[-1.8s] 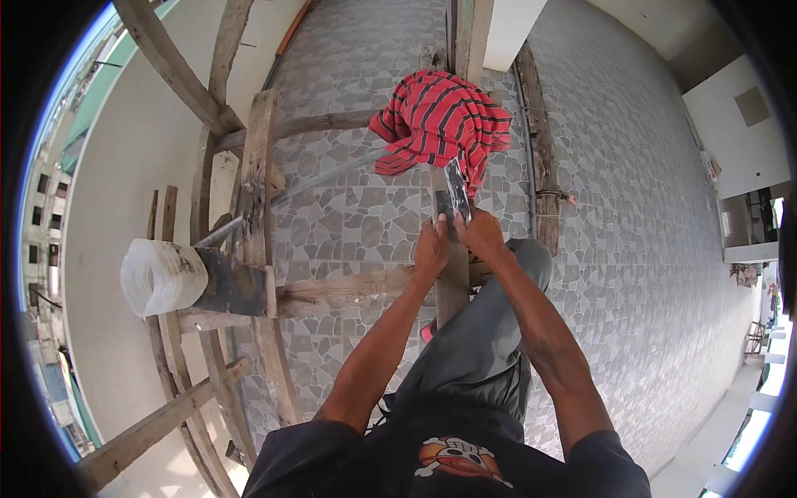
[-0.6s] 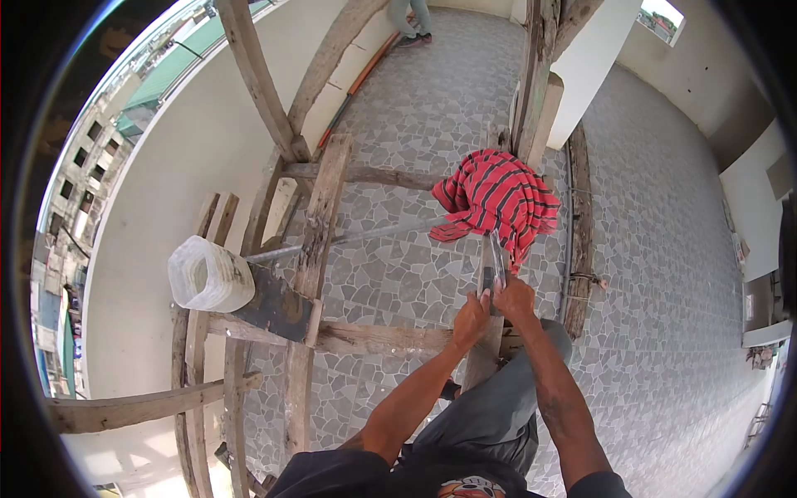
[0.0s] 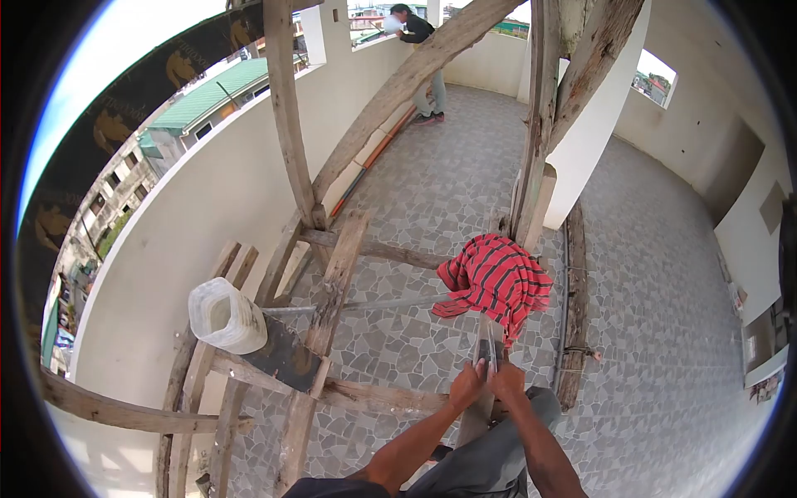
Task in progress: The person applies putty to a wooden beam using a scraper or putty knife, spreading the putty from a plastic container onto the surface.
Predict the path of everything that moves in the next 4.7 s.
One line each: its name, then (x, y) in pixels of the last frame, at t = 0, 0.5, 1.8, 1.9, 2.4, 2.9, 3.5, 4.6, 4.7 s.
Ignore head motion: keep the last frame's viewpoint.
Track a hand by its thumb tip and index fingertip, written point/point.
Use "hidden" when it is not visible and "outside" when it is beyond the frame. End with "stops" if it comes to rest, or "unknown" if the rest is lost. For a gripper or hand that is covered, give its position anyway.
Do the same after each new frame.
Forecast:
putty-stained metal scraper blade: (491, 349) (492, 332) (498, 348) (496, 355) (497, 331) (505, 326) (538, 367) (548, 424) (545, 425)
left hand: (485, 363)/(472, 370) (483, 364)/(469, 368) (483, 360)/(471, 367) (483, 361)/(471, 367) (481, 362)/(469, 367) (481, 360)/(471, 365) (502, 381)/(503, 382) (523, 406)/(523, 406) (533, 411)/(534, 411)
right hand: (491, 364)/(495, 368) (488, 350)/(493, 355) (492, 365)/(496, 368) (491, 371)/(495, 373) (492, 349)/(497, 356) (504, 344)/(509, 356) (525, 378)/(519, 386) (550, 432)/(545, 428) (549, 431)/(542, 429)

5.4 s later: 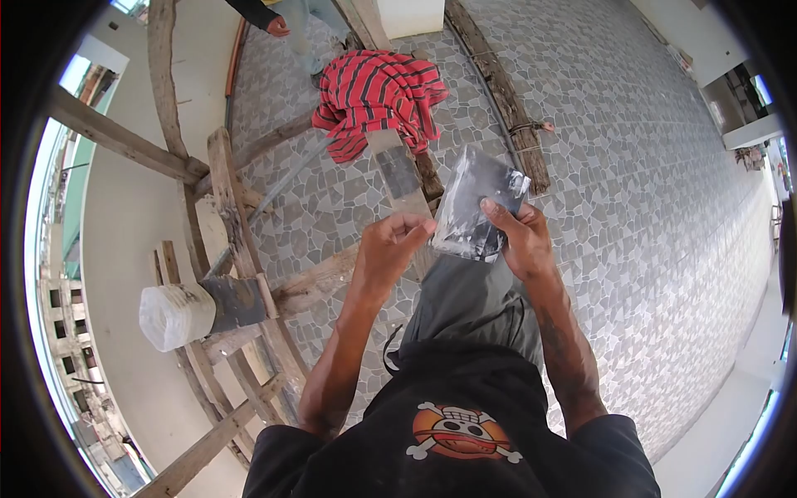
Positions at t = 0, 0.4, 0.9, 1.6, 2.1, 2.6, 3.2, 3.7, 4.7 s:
putty-stained metal scraper blade: (479, 205) (480, 204) (476, 206) (477, 205) (466, 213) (462, 221) (475, 209) (473, 208) (466, 214)
left hand: (431, 225)/(429, 228) (435, 221)/(434, 225) (426, 227)/(428, 229) (437, 248)/(434, 206) (431, 235)/(428, 196) (419, 197)/(428, 171) (422, 246)/(428, 214) (414, 267)/(423, 240) (404, 231)/(428, 231)
right hand: (488, 203)/(477, 197) (489, 204)/(479, 197) (489, 204)/(478, 198) (487, 202)/(478, 197) (474, 213)/(464, 209) (468, 221)/(460, 213) (484, 207)/(476, 203) (486, 206)/(477, 201) (475, 214)/(466, 208)

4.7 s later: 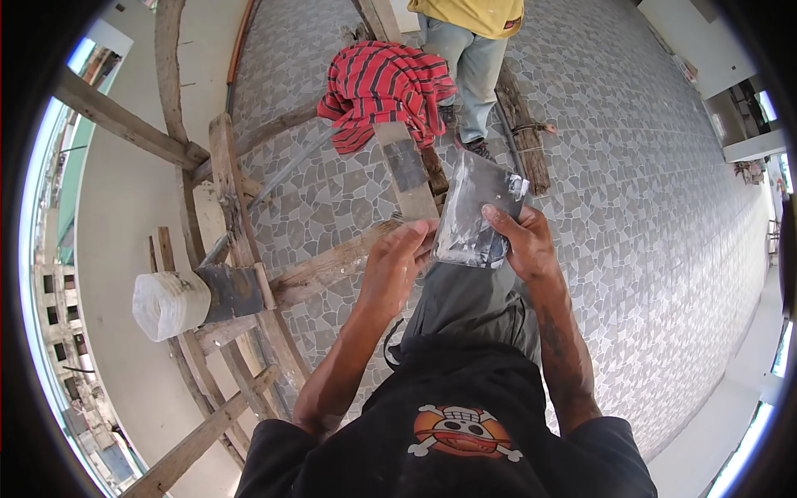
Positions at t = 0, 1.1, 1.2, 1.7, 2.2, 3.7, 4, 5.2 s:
putty-stained metal scraper blade: (479, 210) (493, 285) (490, 285) (487, 261) (467, 223) (395, 144) (391, 143) (390, 148)
left hand: (418, 224)/(439, 226) (426, 258)/(421, 256) (425, 259)/(422, 257) (427, 261)/(426, 255) (422, 238)/(424, 241) (392, 172)/(387, 174) (391, 172)/(387, 175) (394, 178)/(386, 157)
right hand: (489, 210)/(480, 204) (513, 296)/(493, 291) (507, 297)/(488, 290) (513, 287)/(481, 255) (474, 227)/(466, 218) (399, 156)/(405, 138) (395, 160)/(404, 143) (399, 168)/(395, 127)

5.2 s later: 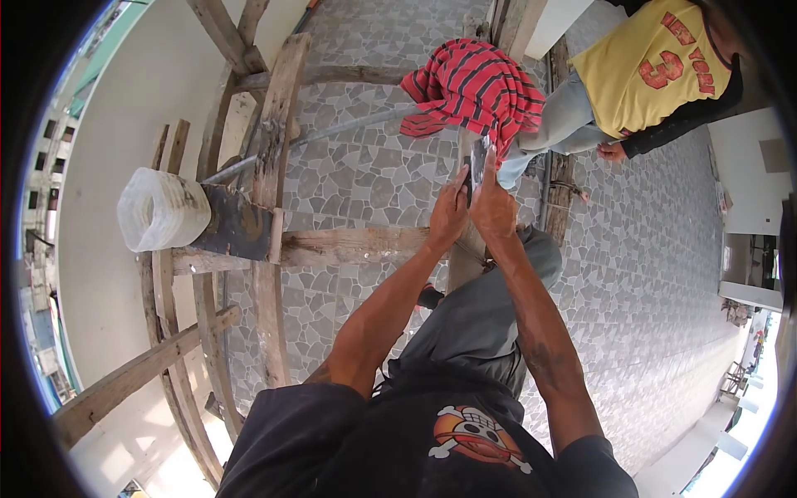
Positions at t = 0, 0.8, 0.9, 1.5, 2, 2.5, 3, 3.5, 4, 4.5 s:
putty-stained metal scraper blade: (481, 166) (477, 163) (477, 183) (479, 169) (479, 182) (478, 154) (480, 185) (496, 182) (547, 202) (541, 224)
left hand: (464, 192)/(465, 168) (462, 191)/(458, 167) (463, 189)/(455, 166) (462, 190)/(455, 170) (462, 191)/(455, 170) (463, 189)/(457, 170) (463, 188)/(456, 167) (463, 190)/(458, 171) (464, 190)/(447, 172) (541, 210)/(535, 207)
right hand: (478, 187)/(498, 150) (474, 190)/(491, 151) (476, 198)/(495, 162) (477, 189)/(494, 153) (478, 206)/(495, 173) (475, 180)/(490, 141) (480, 199)/(501, 165) (513, 211)/(520, 189) (534, 231)/(538, 218) (551, 247)/(545, 235)

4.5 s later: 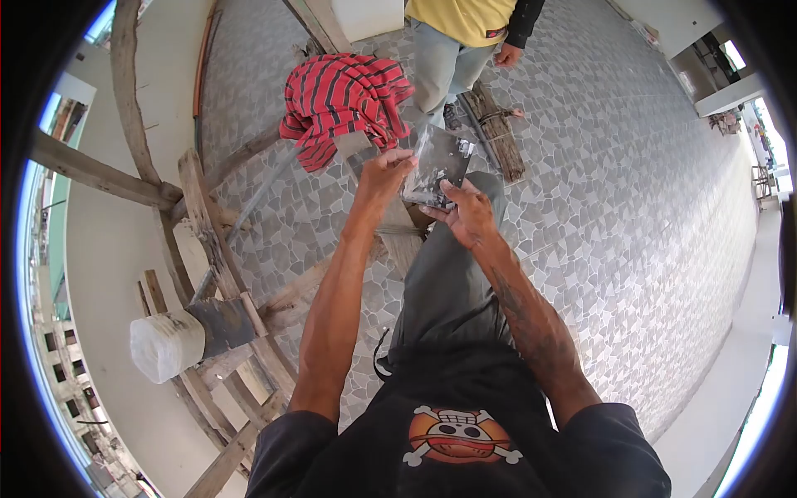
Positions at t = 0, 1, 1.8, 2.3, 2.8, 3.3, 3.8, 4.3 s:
putty-stained metal scraper blade: (437, 168) (444, 193) (440, 185) (439, 170) (408, 164) (384, 155) (379, 167) (379, 167)
left hand: (414, 158)/(414, 158) (415, 176)/(405, 142) (403, 175)/(400, 173) (392, 172)/(388, 172) (384, 157)/(382, 151) (368, 158)/(359, 157) (350, 204)/(346, 200) (363, 177)/(361, 188)
right hand: (447, 182)/(438, 175) (468, 187)/(476, 191) (476, 184)/(480, 186) (489, 171)/(483, 165) (485, 178)/(480, 174) (478, 186)/(474, 178) (466, 192)/(463, 186) (418, 200)/(428, 191)

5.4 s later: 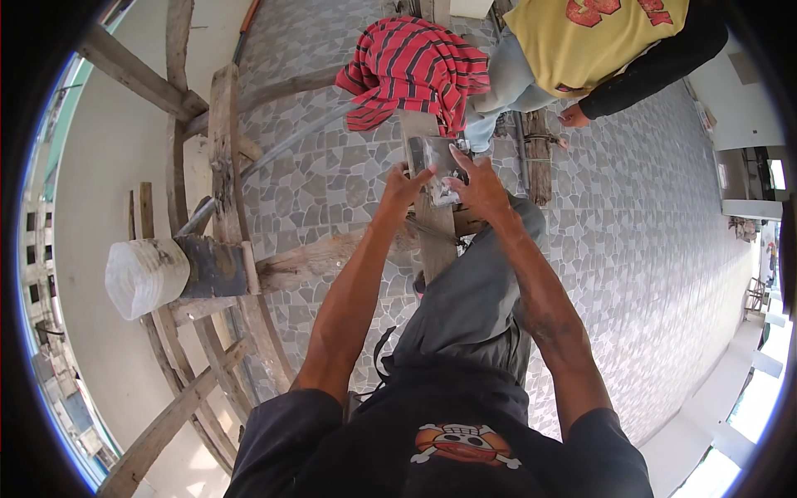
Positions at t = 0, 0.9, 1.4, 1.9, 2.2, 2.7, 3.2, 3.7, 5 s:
putty-stained metal scraper blade: (448, 172) (442, 164) (442, 153) (442, 166) (439, 156) (442, 176) (443, 156) (440, 150) (446, 164)
left hand: (434, 167)/(414, 165) (422, 158)/(408, 159) (427, 176)/(424, 150) (435, 196)/(431, 174) (435, 184)/(430, 153) (439, 199)/(434, 163) (446, 188)/(434, 151) (447, 179)/(433, 143) (454, 199)/(435, 161)
right hand: (448, 182)/(454, 146) (446, 177)/(445, 151) (438, 167)/(441, 138) (444, 179)/(442, 151) (442, 171)/(441, 145) (445, 181)/(444, 157) (444, 167)/(445, 145) (444, 163)/(443, 141) (449, 174)/(449, 152)

